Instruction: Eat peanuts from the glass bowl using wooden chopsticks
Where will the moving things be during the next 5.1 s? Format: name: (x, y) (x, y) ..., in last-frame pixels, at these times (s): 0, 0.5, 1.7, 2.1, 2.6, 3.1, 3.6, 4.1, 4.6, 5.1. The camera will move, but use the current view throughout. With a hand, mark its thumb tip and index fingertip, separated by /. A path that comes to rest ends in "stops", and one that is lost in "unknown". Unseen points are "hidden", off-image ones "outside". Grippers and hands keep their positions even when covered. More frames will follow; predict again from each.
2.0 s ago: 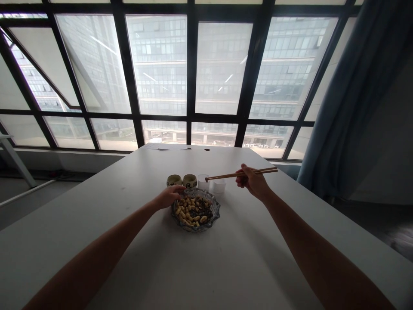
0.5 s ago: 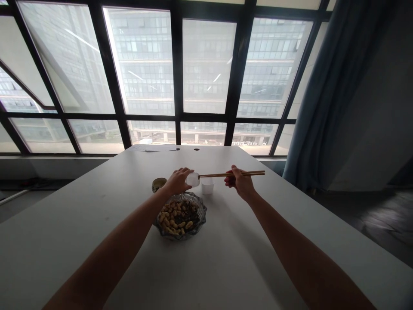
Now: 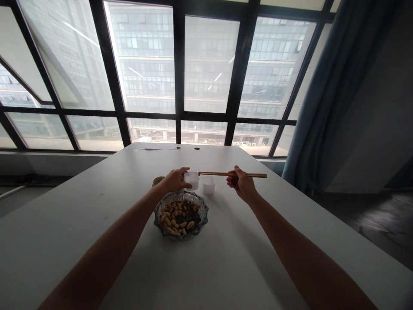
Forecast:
pair of wooden chopsticks: (233, 174) (230, 176) (229, 175) (217, 185) (215, 188) (213, 190) (213, 190) (216, 187) (226, 174) (227, 172)
left hand: (192, 187)/(191, 169) (192, 190)/(191, 172) (191, 185)/(189, 175) (172, 186)/(173, 184) (168, 200)/(171, 193) stops
right hand: (234, 164)/(231, 173) (229, 165)/(226, 175) (226, 164)/(223, 175) (212, 174)/(212, 185) (205, 183)/(210, 193) (201, 187)/(207, 196) (202, 185)/(209, 195) (207, 181)/(211, 190) (226, 163)/(225, 172) (227, 162)/(226, 171)

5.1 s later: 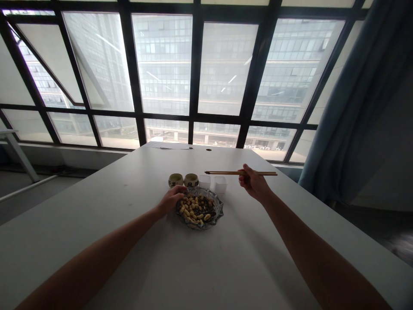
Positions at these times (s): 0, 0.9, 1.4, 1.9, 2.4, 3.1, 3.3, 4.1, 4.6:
pair of wooden chopsticks: (241, 173) (242, 178) (243, 178) (246, 176) (252, 170) (251, 170) (248, 172) (238, 179) (243, 176)
left hand: (184, 195)/(187, 190) (202, 183)/(202, 171) (206, 185)/(207, 173) (205, 185)/(211, 173) (208, 183)/(207, 169) (207, 182)/(206, 171) (195, 176)/(194, 177) (183, 194)/(185, 194) (183, 194)/(185, 194)
right hand: (242, 163)/(240, 171) (237, 170)/(235, 180) (240, 169)/(237, 179) (244, 168)/(240, 177) (254, 160)/(254, 169) (254, 159)/(253, 169) (249, 160)/(247, 171) (233, 171)/(232, 180) (238, 167)/(235, 175)

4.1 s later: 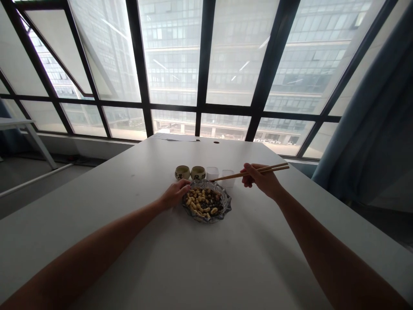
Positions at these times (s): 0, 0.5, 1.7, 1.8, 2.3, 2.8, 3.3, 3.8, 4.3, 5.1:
pair of wooden chopsticks: (249, 173) (254, 170) (239, 181) (236, 182) (235, 185) (232, 186) (232, 187) (231, 186) (239, 180) (250, 168)
right hand: (244, 164)/(241, 174) (250, 160)/(245, 169) (230, 171)/(230, 183) (227, 174)/(229, 186) (222, 181)/(229, 193) (219, 184)/(226, 195) (220, 186)/(228, 196) (219, 185)/(227, 195) (229, 175)/(233, 186) (251, 158)/(247, 167)

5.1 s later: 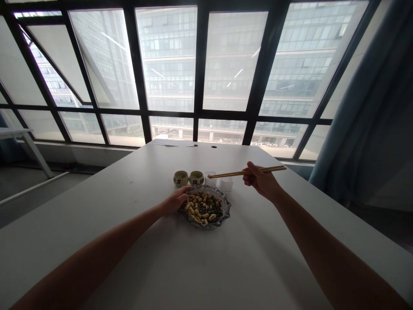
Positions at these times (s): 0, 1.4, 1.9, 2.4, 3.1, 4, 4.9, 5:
pair of wooden chopsticks: (247, 172) (244, 175) (250, 175) (251, 175) (257, 166) (205, 171) (236, 210) (240, 211)
left hand: (188, 198)/(194, 189) (184, 188)/(178, 173) (182, 189)/(179, 173) (182, 189)/(179, 173) (184, 188)/(178, 174) (184, 188)/(180, 173) (184, 185)/(177, 172) (185, 184)/(176, 171)
right hand: (248, 162)/(244, 171) (238, 167)/(237, 177) (236, 171)/(238, 181) (237, 173)/(239, 181) (255, 153)/(257, 163) (200, 164)/(202, 173) (235, 199)/(230, 209) (237, 199)/(231, 210)

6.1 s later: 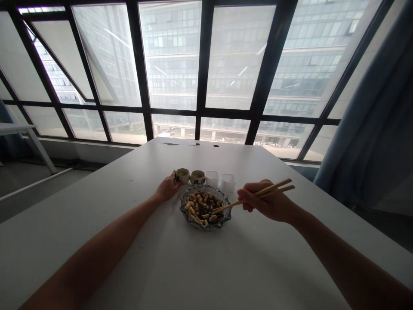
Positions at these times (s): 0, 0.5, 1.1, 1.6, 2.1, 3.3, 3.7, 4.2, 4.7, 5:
pair of wooden chopsticks: (253, 197) (245, 202) (247, 194) (246, 190) (243, 198) (252, 179) (256, 175) (261, 177) (264, 192) (264, 192)
left hand: (182, 181)/(177, 171) (184, 181)/(179, 171) (183, 181)/(178, 172) (183, 181)/(178, 171) (184, 181)/(178, 171) (182, 181)/(178, 171) (182, 181)/(178, 171) (183, 182)/(180, 171) (184, 184)/(179, 182) (183, 185)/(179, 184)
right hand: (238, 193)/(241, 208) (232, 201)/(234, 211) (237, 189)/(238, 200) (239, 182)/(239, 192) (232, 197)/(234, 205) (255, 168)/(249, 178) (259, 163)/(255, 174) (258, 166)/(252, 176) (248, 183)/(245, 192) (248, 184)/(245, 193)

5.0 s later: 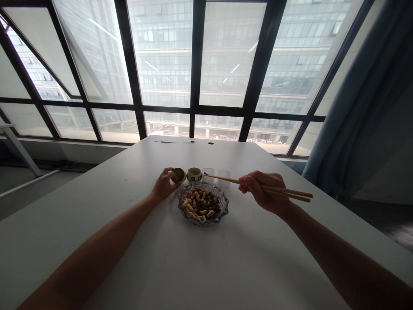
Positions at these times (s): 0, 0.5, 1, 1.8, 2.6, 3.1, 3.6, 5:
pair of wooden chopsticks: (258, 186) (258, 183) (264, 164) (259, 174) (256, 175) (255, 175) (251, 177) (258, 175)
translucent plastic cup: (223, 178) (223, 178) (223, 178) (223, 178) (223, 178) (223, 178) (223, 178) (232, 175)
left hand: (179, 183)/(175, 182) (179, 182)/(175, 181) (179, 181)/(175, 178) (179, 180)/(175, 176) (179, 182)/(177, 173) (179, 182)/(177, 173) (180, 182)/(177, 173) (222, 182)/(229, 169)
right hand: (243, 179)/(240, 188) (245, 176)/(242, 184) (267, 150)/(263, 162) (251, 166)/(250, 175) (248, 168)/(248, 176) (248, 169)/(247, 177) (244, 171)/(246, 180) (250, 171)/(250, 175)

